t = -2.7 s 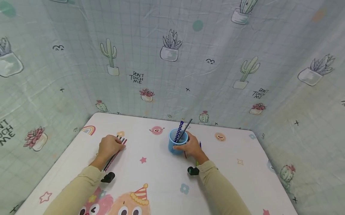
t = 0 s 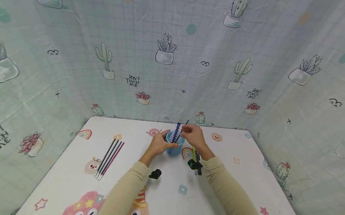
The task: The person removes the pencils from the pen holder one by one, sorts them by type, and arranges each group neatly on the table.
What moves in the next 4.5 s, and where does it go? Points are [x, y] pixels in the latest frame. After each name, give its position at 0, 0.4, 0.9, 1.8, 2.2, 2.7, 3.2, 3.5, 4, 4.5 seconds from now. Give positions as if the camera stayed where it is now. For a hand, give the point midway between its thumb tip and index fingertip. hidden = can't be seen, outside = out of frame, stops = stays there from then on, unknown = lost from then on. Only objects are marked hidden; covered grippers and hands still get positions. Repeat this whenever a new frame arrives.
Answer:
blue patterned pencil: [176, 133] [176, 133] [171, 132] [200, 125] [206, 134] [206, 145] [205, 154] [204, 157] [204, 156] [207, 150]
right hand: [180, 130] [173, 128] [171, 126] [200, 115] [205, 123] [204, 135] [202, 144] [201, 148] [201, 150] [197, 143]

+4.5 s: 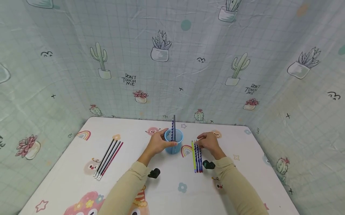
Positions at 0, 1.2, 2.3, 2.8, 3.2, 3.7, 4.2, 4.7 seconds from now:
dark pencil with white eraser: [175, 128] [175, 128] [183, 126] [180, 119] [171, 112] [150, 123] [133, 134] [122, 147]
left hand: [172, 136] [171, 136] [181, 127] [177, 114] [169, 108] [148, 115] [134, 127] [125, 139]
right hand: [196, 141] [172, 140] stops

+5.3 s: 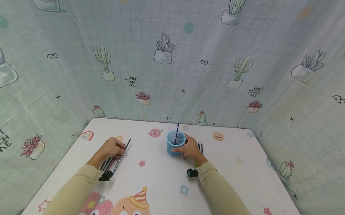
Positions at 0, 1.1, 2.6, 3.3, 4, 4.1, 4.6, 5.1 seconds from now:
dark pencil with white eraser: [121, 156] [117, 160] [116, 163] stops
blue patterned pencil: [176, 134] [176, 134] [176, 134] [176, 134] [180, 129] [183, 127] [204, 137] [211, 152]
left hand: [124, 151] [119, 153] [174, 137] stops
right hand: [174, 142] [174, 143] [173, 143] [179, 131] [181, 120] [184, 117] [204, 124] [208, 141]

